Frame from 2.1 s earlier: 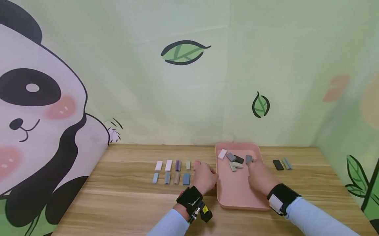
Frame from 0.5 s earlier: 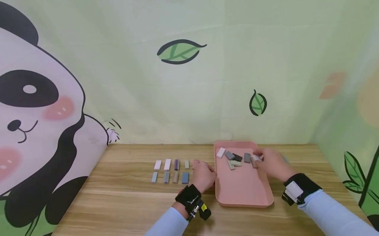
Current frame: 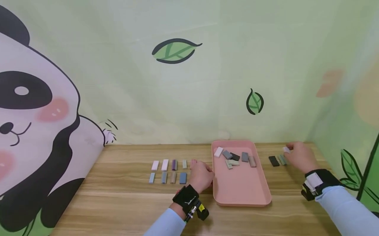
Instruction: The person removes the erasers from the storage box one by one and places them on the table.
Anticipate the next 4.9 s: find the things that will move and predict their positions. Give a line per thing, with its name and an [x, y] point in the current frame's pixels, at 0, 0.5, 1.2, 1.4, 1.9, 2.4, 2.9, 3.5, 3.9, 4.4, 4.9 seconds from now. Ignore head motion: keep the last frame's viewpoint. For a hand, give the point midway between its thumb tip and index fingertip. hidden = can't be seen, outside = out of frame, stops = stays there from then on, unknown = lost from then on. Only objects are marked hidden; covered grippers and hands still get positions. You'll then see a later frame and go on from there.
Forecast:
white eraser: [287, 150] [291, 154] [288, 154] [287, 155] [290, 158] stops
pale green eraser: [233, 163] [233, 163] [233, 163] [233, 163] [233, 163] [233, 163] [231, 162] [232, 164] [233, 163] [253, 151] [283, 142]
right hand: [275, 147] [280, 151] [278, 152] [278, 150] [247, 141] [224, 157] [223, 160] [224, 162] [225, 161] [244, 148] [273, 140]

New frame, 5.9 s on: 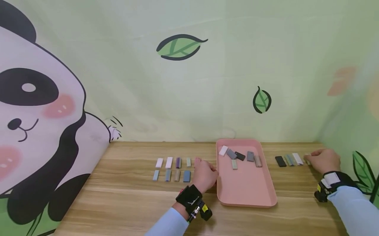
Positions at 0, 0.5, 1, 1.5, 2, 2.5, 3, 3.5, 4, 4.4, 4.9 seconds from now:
pale green eraser: [235, 164] [235, 164] [235, 164] [235, 164] [235, 164] [235, 164] [233, 164] [232, 164] [231, 169] [243, 158] [289, 142]
right hand: [297, 153] [295, 153] [295, 154] [281, 141] [239, 141] [227, 160] [227, 161] [228, 161] [226, 165] [238, 156] [278, 141]

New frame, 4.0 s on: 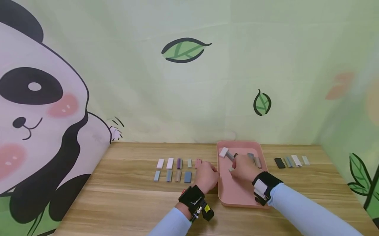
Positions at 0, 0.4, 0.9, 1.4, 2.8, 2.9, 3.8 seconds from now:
pale green eraser: [232, 170] [243, 159] [288, 144] [320, 154] [313, 157] [313, 158] [315, 161]
right hand: [226, 166] [238, 157] [278, 143] [307, 152] [302, 151] [297, 148] [236, 144]

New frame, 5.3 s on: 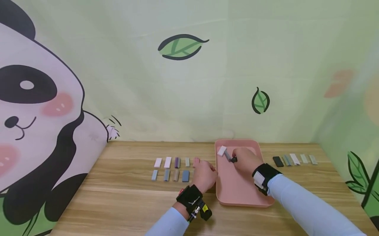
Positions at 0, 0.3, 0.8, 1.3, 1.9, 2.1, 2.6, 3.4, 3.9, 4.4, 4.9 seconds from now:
black eraser: [233, 160] [234, 164] [249, 157] [291, 154] [323, 170] [321, 169] [319, 168] [321, 172] stops
right hand: [227, 158] [226, 161] [240, 154] [278, 149] [309, 164] [308, 164] [305, 163] [253, 141] [236, 144] [238, 153] [237, 153]

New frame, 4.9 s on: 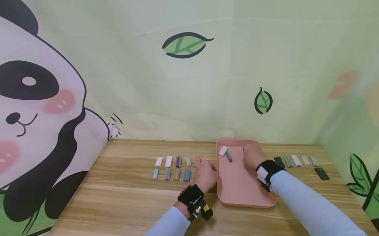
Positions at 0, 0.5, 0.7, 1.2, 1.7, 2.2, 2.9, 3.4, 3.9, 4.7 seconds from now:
wide gray eraser: hidden [238, 162] [238, 164] [251, 156] [290, 156] [310, 168] [308, 169] [309, 168] [313, 173] [313, 173]
right hand: [238, 153] [231, 159] [231, 162] [242, 154] [275, 152] [294, 165] [293, 166] [293, 164] [263, 145] [237, 156]

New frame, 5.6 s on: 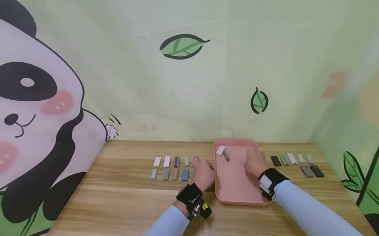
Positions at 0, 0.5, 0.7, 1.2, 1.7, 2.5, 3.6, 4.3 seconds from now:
brownish gray eraser: hidden hidden [245, 162] [243, 165] [269, 149] [295, 166] hidden [297, 170]
right hand: [240, 157] [239, 159] [238, 159] [234, 161] [258, 145] [283, 162] [274, 155] [231, 140]

